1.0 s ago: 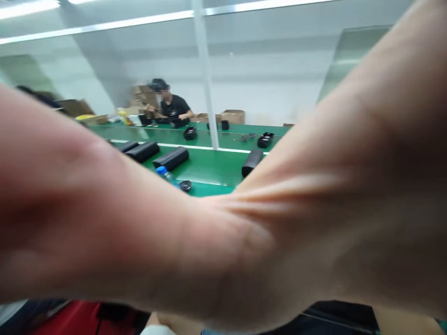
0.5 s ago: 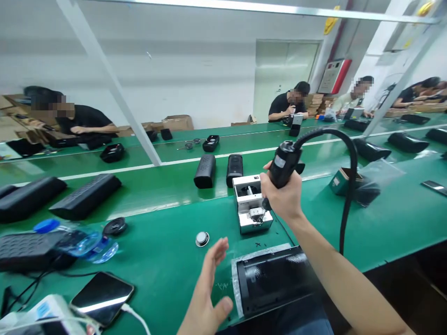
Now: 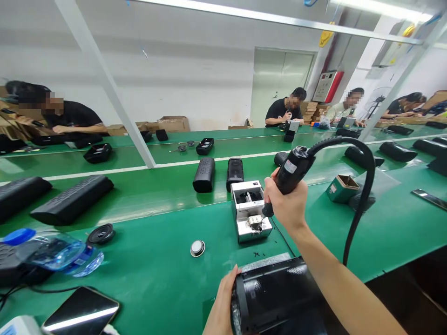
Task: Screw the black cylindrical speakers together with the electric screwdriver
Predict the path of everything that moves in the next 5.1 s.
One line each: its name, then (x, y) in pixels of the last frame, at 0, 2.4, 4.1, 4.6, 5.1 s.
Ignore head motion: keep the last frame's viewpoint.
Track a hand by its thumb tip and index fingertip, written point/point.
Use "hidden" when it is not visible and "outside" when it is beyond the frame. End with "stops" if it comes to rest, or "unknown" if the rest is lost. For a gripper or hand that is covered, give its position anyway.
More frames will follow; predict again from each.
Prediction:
black electric screwdriver: (288, 177) (341, 208) (349, 215) (351, 218) (354, 192)
left hand: (254, 334)/(234, 265) (253, 317)/(241, 271) (250, 287)/(246, 267) unknown
right hand: (266, 177)/(272, 179) (304, 207)/(308, 199) (315, 213)/(320, 214) (317, 213)/(326, 215) (309, 186)/(317, 184)

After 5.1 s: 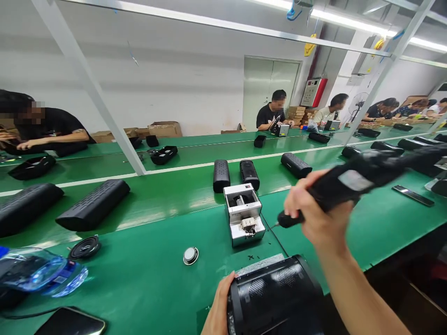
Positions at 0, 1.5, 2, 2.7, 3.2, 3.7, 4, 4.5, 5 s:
black electric screwdriver: (334, 190) (324, 329) (312, 248) (303, 186) (273, 181) (389, 282) (389, 313) (371, 297) (354, 282)
black cylindrical speaker: (275, 298) (263, 298) (264, 290) (278, 294) (276, 296) stops
left hand: (249, 325)/(231, 273) outside/(235, 269) outside/(242, 266) outside/(234, 269) outside/(231, 269) outside/(234, 270) outside/(233, 270) outside/(234, 271) outside/(234, 270)
right hand: (294, 186)/(303, 184) outside/(255, 281) unknown

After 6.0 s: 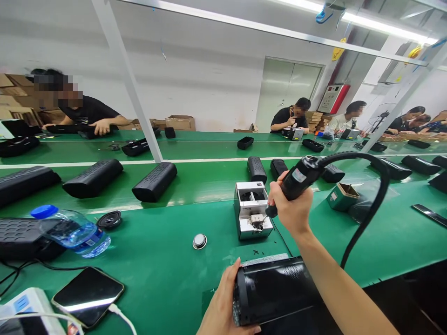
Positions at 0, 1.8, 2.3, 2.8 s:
black electric screwdriver: (295, 182) hidden (405, 253) (287, 180)
left hand: (249, 331)/(238, 260) (248, 307)/(237, 262) (251, 328)/(236, 258) (253, 329)/(235, 259)

